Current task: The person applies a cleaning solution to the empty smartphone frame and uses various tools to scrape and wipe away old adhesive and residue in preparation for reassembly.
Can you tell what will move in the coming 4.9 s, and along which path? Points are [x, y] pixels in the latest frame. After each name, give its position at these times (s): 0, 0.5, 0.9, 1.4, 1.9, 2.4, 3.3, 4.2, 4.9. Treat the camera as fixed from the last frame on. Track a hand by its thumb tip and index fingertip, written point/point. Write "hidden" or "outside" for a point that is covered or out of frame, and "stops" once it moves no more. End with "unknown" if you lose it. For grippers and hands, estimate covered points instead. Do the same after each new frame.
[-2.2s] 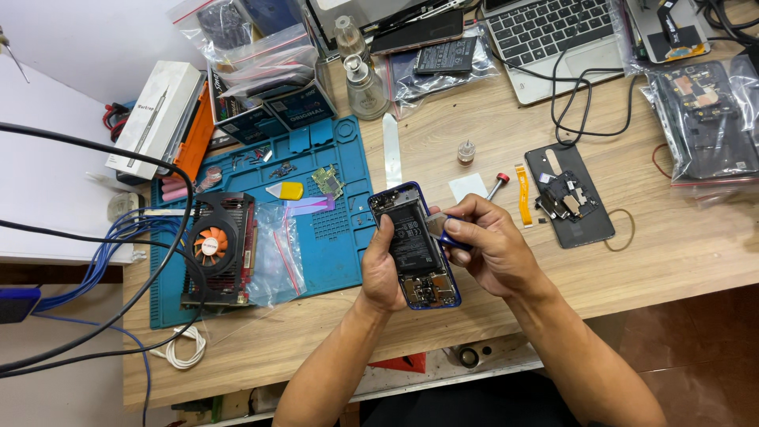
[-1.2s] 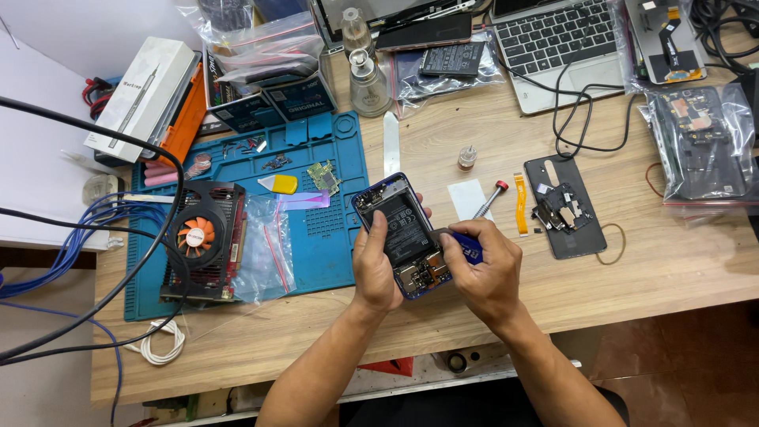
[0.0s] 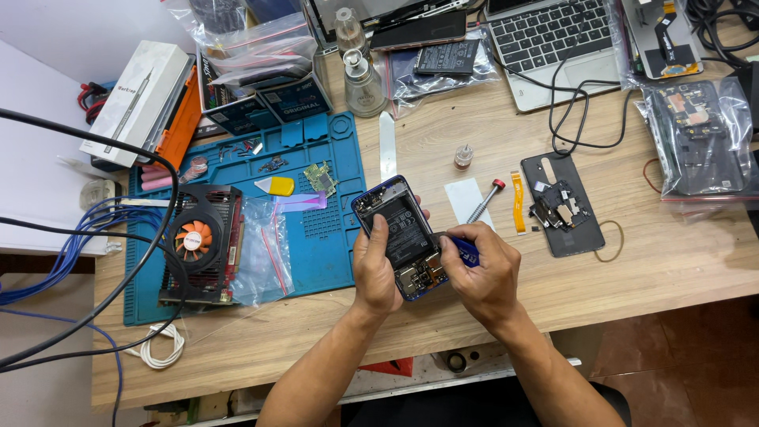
opened blue smartphone frame with battery: [402, 237] [405, 240] [406, 239] [415, 249] [424, 256] [422, 248] [433, 265] [412, 248] [420, 253]
blue-handled pry tool: [461, 248] [458, 250] [463, 245] [464, 241] [462, 249] [479, 238] [470, 252] [466, 258] [460, 265]
left hand: [382, 217]/[405, 198] [386, 219]/[407, 201] [386, 217]/[411, 201] [412, 225]/[424, 216] [420, 229]/[430, 224] [423, 229]/[433, 221] [438, 247]/[447, 240] [427, 233]/[423, 223] [439, 234]/[429, 226]
right hand: [446, 236]/[450, 236] [444, 237]/[448, 237] [447, 232]/[453, 232] [458, 231]/[459, 245] [457, 242]/[463, 255] [465, 223]/[467, 232] [468, 237]/[474, 250] [456, 250]/[459, 263] [459, 251]/[464, 262]

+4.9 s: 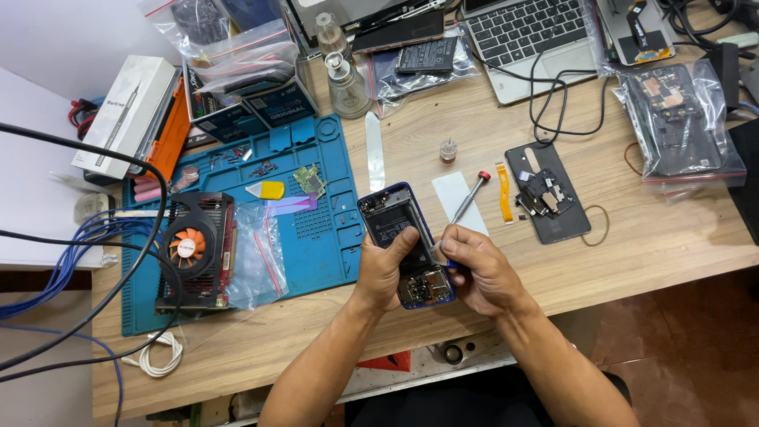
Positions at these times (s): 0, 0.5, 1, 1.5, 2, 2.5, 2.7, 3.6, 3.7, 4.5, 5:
opened blue smartphone frame with battery: [406, 246] [411, 246] [417, 257] [415, 251] [420, 265] [417, 261] [422, 263] [427, 278] [429, 279] [421, 253] [419, 252]
blue-handled pry tool: [446, 256] [464, 237] [453, 246] [468, 232] [456, 248] [478, 253] [483, 265] [478, 265] [479, 265] [473, 254] [466, 247]
left hand: [422, 226]/[413, 219] [427, 227]/[425, 223] [436, 239]/[430, 232] [437, 234]/[434, 234] [443, 253]/[438, 251] [442, 257]/[437, 255] [452, 267]/[443, 263] [458, 281]/[456, 271] [455, 282]/[453, 272] [428, 234]/[397, 201] [435, 243]/[393, 202]
right hand: [444, 242]/[450, 252] [444, 223]/[450, 232] [452, 232]/[459, 244] [452, 219]/[455, 230] [457, 231]/[460, 245] [461, 244]/[464, 252] [468, 254]/[470, 255] [469, 261]/[467, 269] [468, 262]/[468, 273] [456, 242]/[460, 236] [447, 232]/[450, 229]

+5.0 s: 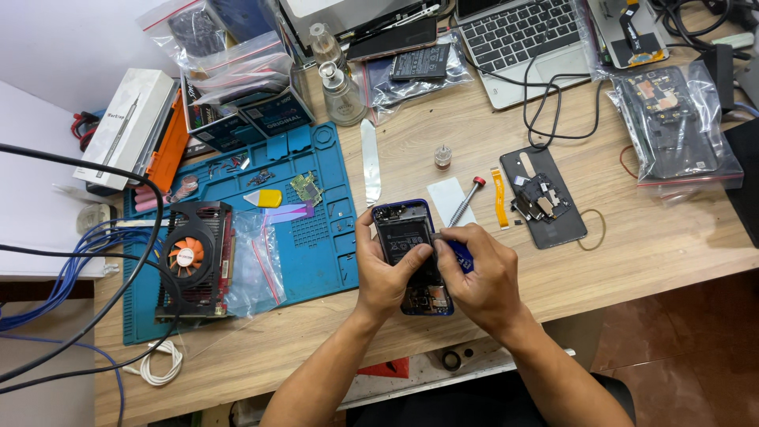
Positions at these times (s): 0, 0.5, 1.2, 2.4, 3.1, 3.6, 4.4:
blue-handled pry tool: [458, 253] [453, 249] [464, 257] [468, 260] [468, 247] [464, 252] [469, 215]
left hand: [428, 248]/[386, 208] [425, 264]/[380, 216] [436, 263]/[390, 213] [444, 275]/[394, 221] [439, 264]/[393, 210] [431, 259]/[386, 206] [375, 216]/[411, 204]
right hand: [439, 238]/[441, 234] [442, 243]/[440, 259] [442, 251]/[449, 266] [449, 248]/[454, 267] [451, 235]/[455, 249] [444, 243]/[446, 258] [459, 205]/[457, 219]

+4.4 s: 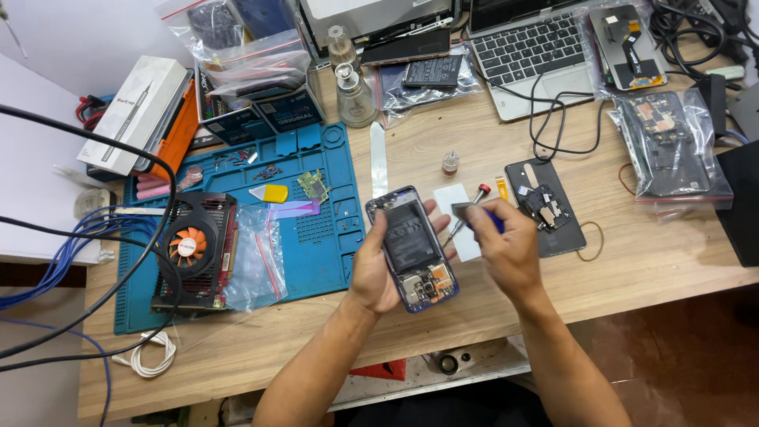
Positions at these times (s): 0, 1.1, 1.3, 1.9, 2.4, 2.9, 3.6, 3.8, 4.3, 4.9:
opened blue smartphone frame with battery: [412, 249] [399, 234] [403, 202] [362, 210] [367, 219] [366, 223] [388, 225] [393, 227] [401, 225] [403, 226]
blue-handled pry tool: [480, 218] [425, 274] [425, 274] [433, 270] [416, 252] [414, 253] [437, 249] [430, 259] [439, 256] [438, 259]
left hand: [388, 215]/[423, 206] [304, 197]/[389, 227] [362, 227]/[371, 196] [373, 210]/[340, 195] [389, 214]/[346, 206] [389, 218]/[345, 212] [409, 242]/[373, 201] [409, 241]/[374, 201] [415, 247]/[381, 199] [416, 252]/[388, 202]
right hand: [470, 209]/[467, 223] [440, 239]/[445, 213] [435, 226]/[453, 207] [440, 273]/[442, 260] [405, 237]/[399, 238] [409, 240]/[403, 239] [426, 241]/[434, 236] [417, 248]/[422, 244] [422, 244]/[433, 242] [428, 245]/[432, 247]

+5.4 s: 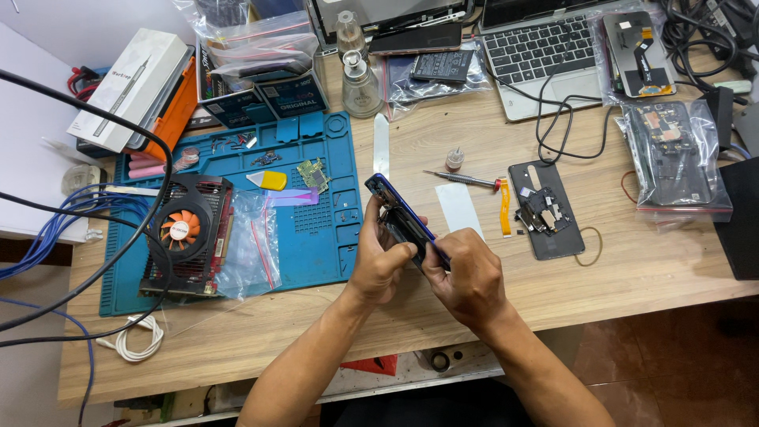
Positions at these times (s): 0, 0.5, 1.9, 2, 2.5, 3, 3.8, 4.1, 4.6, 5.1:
opened blue smartphone frame with battery: [406, 221] [373, 212] [393, 298] [397, 297] [392, 296] [392, 298] [392, 299] [392, 296] [383, 304] [392, 296]
blue-handled pry tool: [440, 256] [461, 229] [431, 230] stops
left hand: [416, 250]/[395, 195] [383, 225]/[360, 190] [428, 294]/[421, 259] [427, 298]/[427, 257] [408, 298]/[426, 232] [404, 309]/[429, 240] [408, 301]/[435, 245] [406, 293]/[430, 242] [385, 316]/[423, 245] [395, 313]/[414, 229]
right hand: [431, 241]/[436, 244] [458, 233]/[460, 212] [420, 284]/[420, 272] [417, 283]/[416, 279] [393, 283]/[403, 283] [395, 282]/[413, 289] [394, 282]/[407, 291] [394, 276]/[406, 288] [403, 281]/[414, 265] [432, 277]/[430, 255]

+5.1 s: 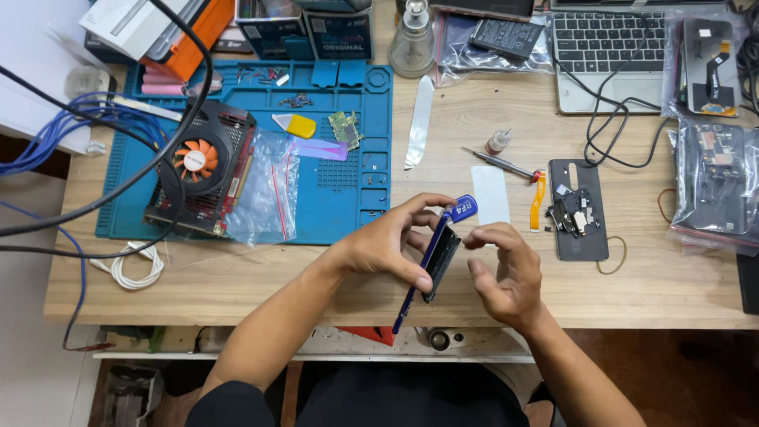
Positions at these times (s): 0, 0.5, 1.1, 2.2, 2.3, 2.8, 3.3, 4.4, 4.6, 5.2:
opened blue smartphone frame with battery: [423, 269] [441, 259] [446, 257] [443, 246] [441, 246] [435, 240] [437, 243] stops
small clear dropper bottle: [498, 142] [498, 142] [498, 142] [498, 142] [498, 142] [504, 177] [465, 208] hidden hidden hidden
left hand: [428, 287]/[455, 204] [454, 267]/[446, 188] [456, 262]/[456, 193] [457, 253]/[439, 178] [454, 254]/[438, 176] [440, 226]/[439, 185] [442, 226]/[438, 187] [443, 231]/[440, 189] stops
right hand: [471, 257]/[474, 234] [458, 244]/[458, 252] [461, 243]/[463, 249] [499, 161]/[537, 129] [496, 150]/[528, 123] [505, 181]/[502, 141] [505, 205]/[481, 198] [483, 213]/[469, 217] [480, 211]/[468, 216] [484, 204]/[470, 209]

